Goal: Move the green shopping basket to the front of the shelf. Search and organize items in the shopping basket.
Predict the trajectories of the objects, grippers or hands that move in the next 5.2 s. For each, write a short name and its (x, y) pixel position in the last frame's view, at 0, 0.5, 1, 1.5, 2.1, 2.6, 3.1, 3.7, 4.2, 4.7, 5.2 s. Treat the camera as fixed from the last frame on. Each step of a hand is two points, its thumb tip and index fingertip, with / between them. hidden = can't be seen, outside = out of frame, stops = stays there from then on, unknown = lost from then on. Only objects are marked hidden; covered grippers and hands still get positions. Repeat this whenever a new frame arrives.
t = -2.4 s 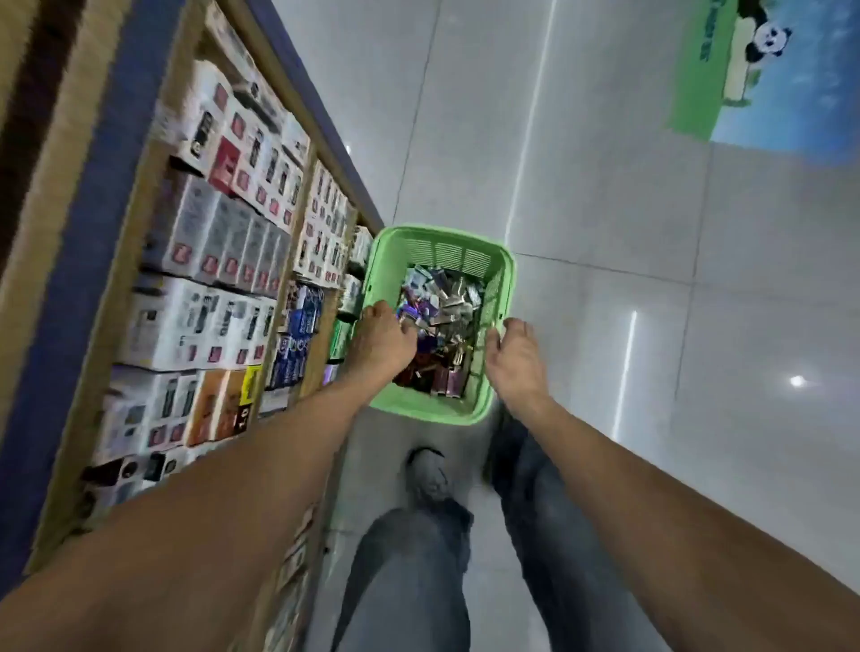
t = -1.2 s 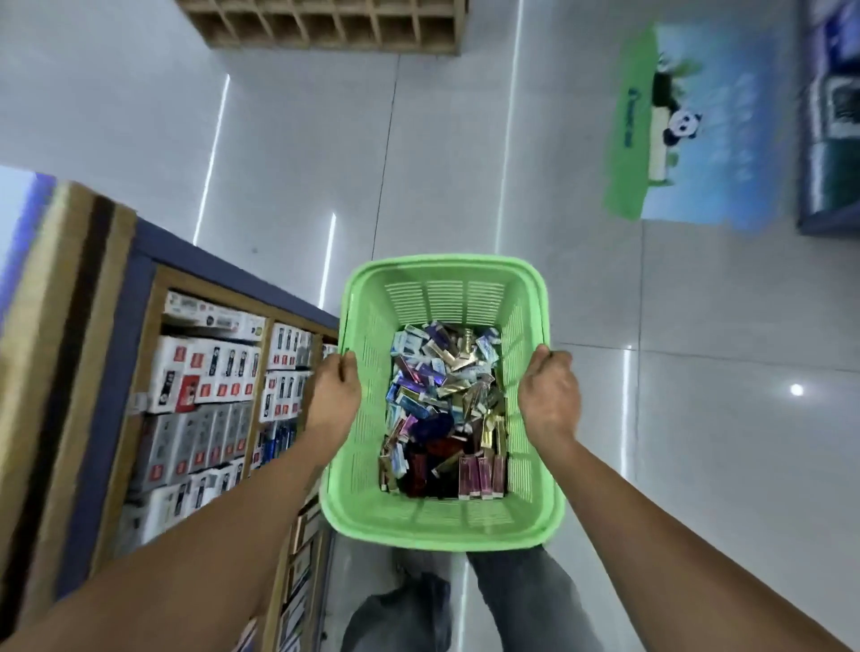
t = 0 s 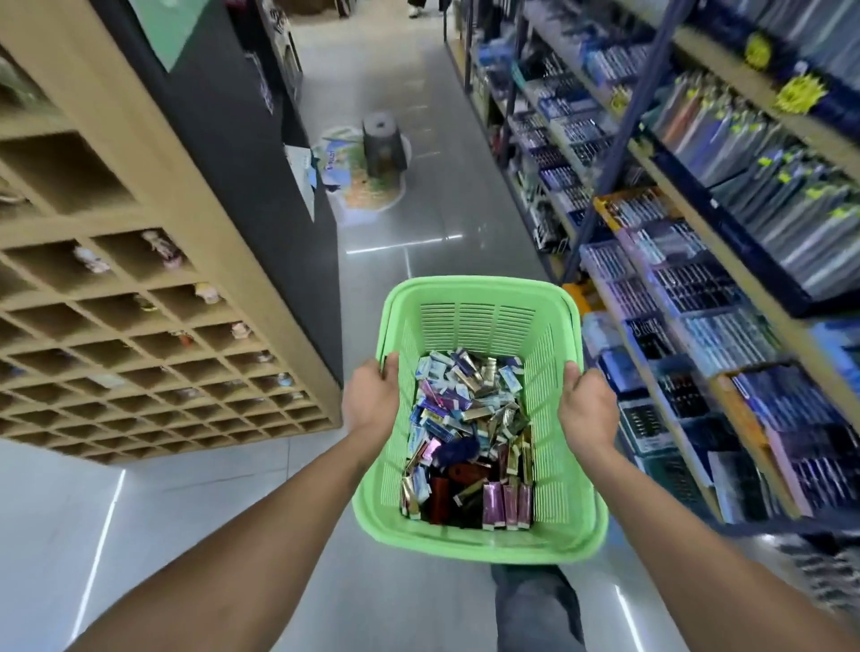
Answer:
green plastic shopping basket: (480, 419) (473, 212) (422, 102) (390, 45) (348, 24) (319, 18) (301, 49) (308, 105) (315, 136) stops
bunch of small colorful pencil lead cases: (469, 410) (469, 197) (417, 86) (384, 31) (342, 11) (311, 7) (290, 40) (300, 97) (307, 130) stops
left hand: (391, 353)/(386, 387) (404, 165)/(404, 185) (370, 69)/(371, 81) (344, 21)/(346, 28) (307, 5)/(312, 11) (281, 13)/(291, 16) (269, 48)/(279, 51) (289, 106)/(299, 113) (296, 137)/(306, 139) (293, 142)/(303, 145) (301, 139)/(302, 138)
right hand: (577, 361)/(579, 389) (528, 144)/(533, 168) (459, 50)/(462, 68) (413, 1)/(417, 16) outside outside (294, 18)/(300, 26) (295, 80)/(301, 83) (298, 116)/(306, 120) (296, 119)/(300, 126) (298, 120)/(297, 122)

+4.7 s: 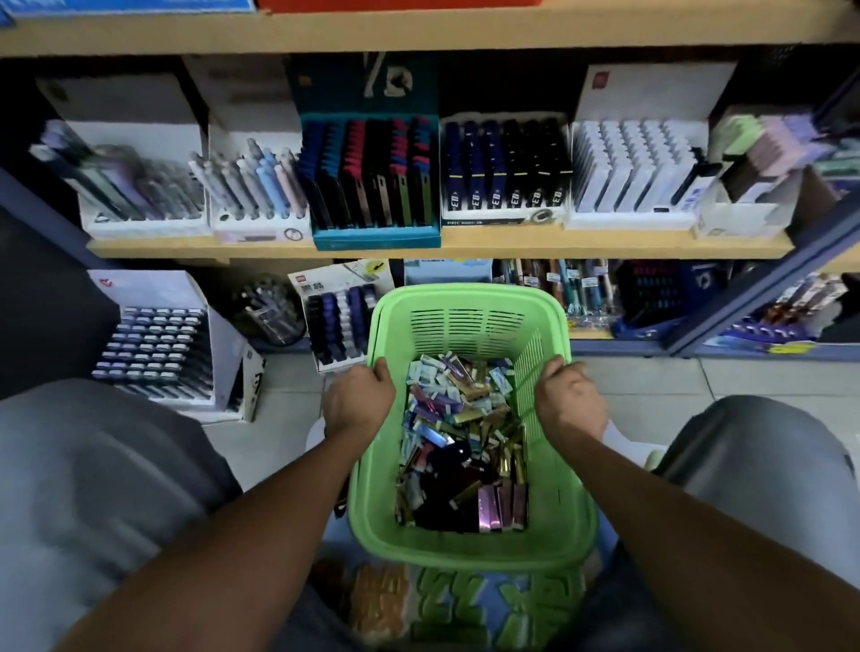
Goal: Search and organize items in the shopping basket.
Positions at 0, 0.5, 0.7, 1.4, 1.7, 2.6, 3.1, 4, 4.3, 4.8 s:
bunch of small colorful pencil lead cases: (461, 409) (465, 431) (465, 431) (456, 410) (460, 415) (459, 398) (462, 387) (466, 400) (467, 392) (461, 397)
left hand: (382, 360)/(375, 399) (393, 391)/(408, 395) (431, 420)/(437, 406) (432, 436)/(432, 432) (429, 434)/(434, 406) (445, 413)/(450, 390) (442, 397)/(448, 364) (466, 418)/(464, 404) (450, 396)/(436, 367) (467, 485)/(478, 468)
right hand: (562, 364)/(563, 383) (559, 373)/(575, 371) (525, 375)/(519, 339) (464, 460)/(458, 439) (477, 508)/(467, 487) (461, 426)/(466, 397) (482, 400)/(476, 378) (478, 430)/(483, 414) (495, 404)/(491, 381) (515, 501)/(495, 474)

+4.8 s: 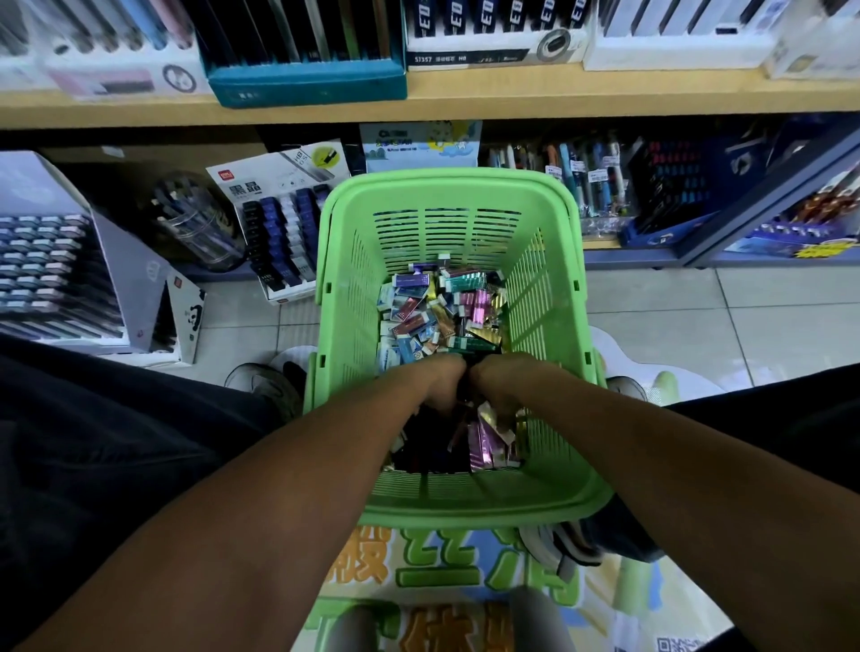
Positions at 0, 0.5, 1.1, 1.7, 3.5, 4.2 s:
left hand: (452, 416)/(465, 397) (453, 430)/(462, 404) (464, 429)/(477, 402) (457, 449)/(469, 427) (432, 366)/(429, 353) (428, 350)/(423, 340)
right hand: (508, 431)/(484, 402) (497, 457)/(476, 424) (483, 324)/(490, 310) (516, 422)/(480, 395) (471, 404)/(463, 392) (467, 401)/(479, 390)

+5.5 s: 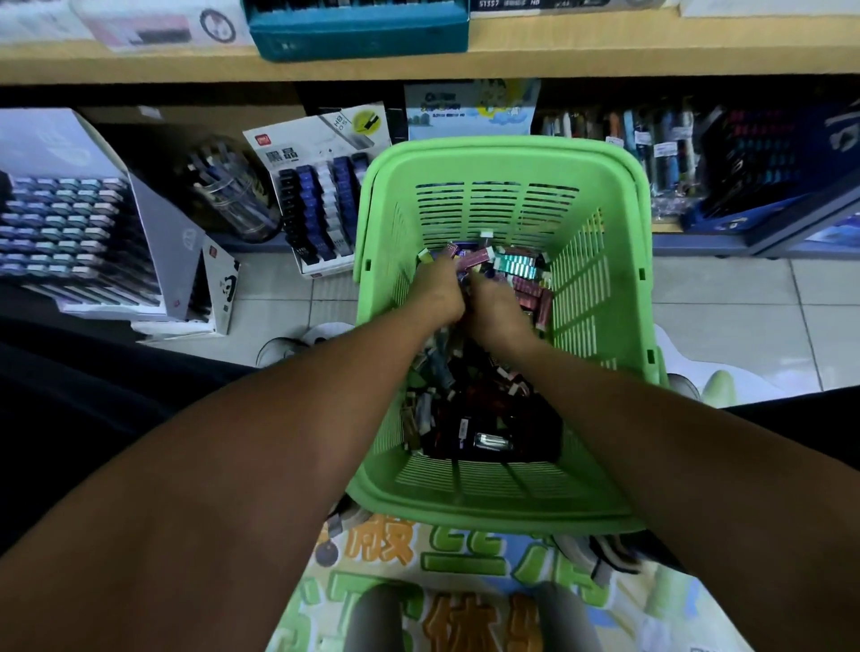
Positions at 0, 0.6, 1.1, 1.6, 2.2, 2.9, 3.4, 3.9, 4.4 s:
left hand: (453, 291)/(452, 263) (438, 302)/(440, 272) (437, 310)/(436, 296) (441, 347)/(440, 327) (439, 402)/(441, 387) (443, 314)/(444, 282) (429, 346)/(435, 333) (432, 315)/(439, 310) (440, 376)/(439, 376)
right hand: (465, 314)/(463, 291) (414, 450)/(417, 380) (412, 433)/(408, 397) (478, 309)/(487, 291) (460, 397)/(450, 377) (471, 335)/(475, 326) (424, 424)/(423, 406) (424, 427)/(424, 412) (488, 366)/(477, 363)

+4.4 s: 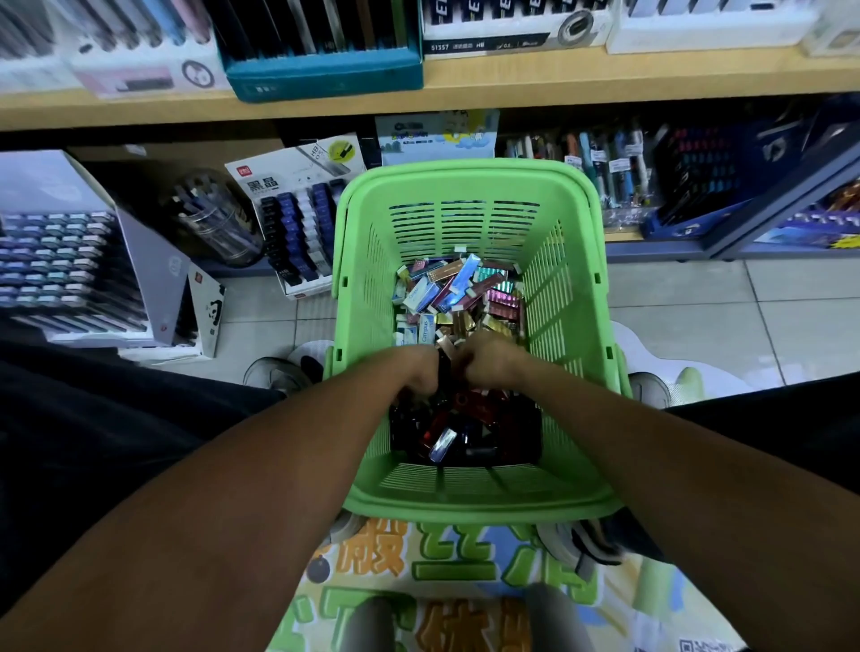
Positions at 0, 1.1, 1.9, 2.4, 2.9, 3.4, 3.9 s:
left hand: (421, 386)/(421, 385) (437, 394)/(435, 371) (433, 380)/(436, 378) (443, 398)/(446, 400) (448, 374)/(444, 380) (453, 372)/(454, 373) (454, 379)/(454, 385)
right hand: (467, 373)/(457, 372) (451, 402)/(440, 365) (496, 358)/(500, 363) (483, 362)/(483, 359) (490, 363)/(484, 353) (470, 307)/(480, 313) (488, 395)/(489, 385)

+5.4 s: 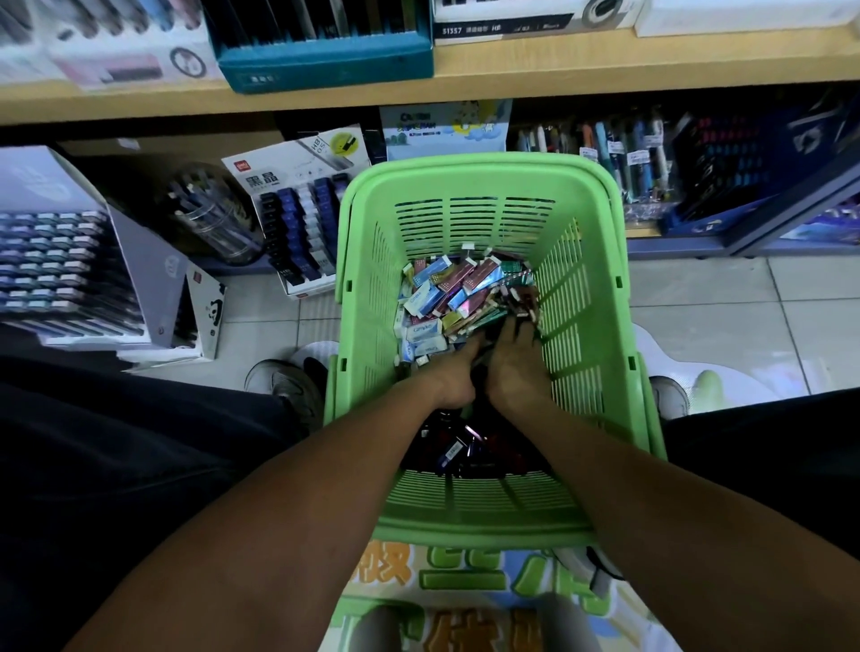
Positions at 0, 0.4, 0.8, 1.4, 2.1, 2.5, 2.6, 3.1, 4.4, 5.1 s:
left hand: (467, 396)/(483, 329) (465, 386)/(478, 322) (460, 382)/(455, 332) (442, 402)/(446, 401) (465, 381)/(468, 373) (470, 380)/(477, 366) (469, 379)/(480, 361) (463, 376)/(481, 355) (443, 371)/(435, 318) (432, 376)/(429, 374)
right hand: (496, 368)/(517, 322) (499, 351)/(507, 318) (492, 385)/(493, 367) (494, 389)/(503, 391) (487, 326)/(513, 287) (487, 328)/(496, 318) (489, 330)/(502, 320) (486, 314)/(492, 292) (466, 360)/(446, 296) (481, 372)/(473, 374)

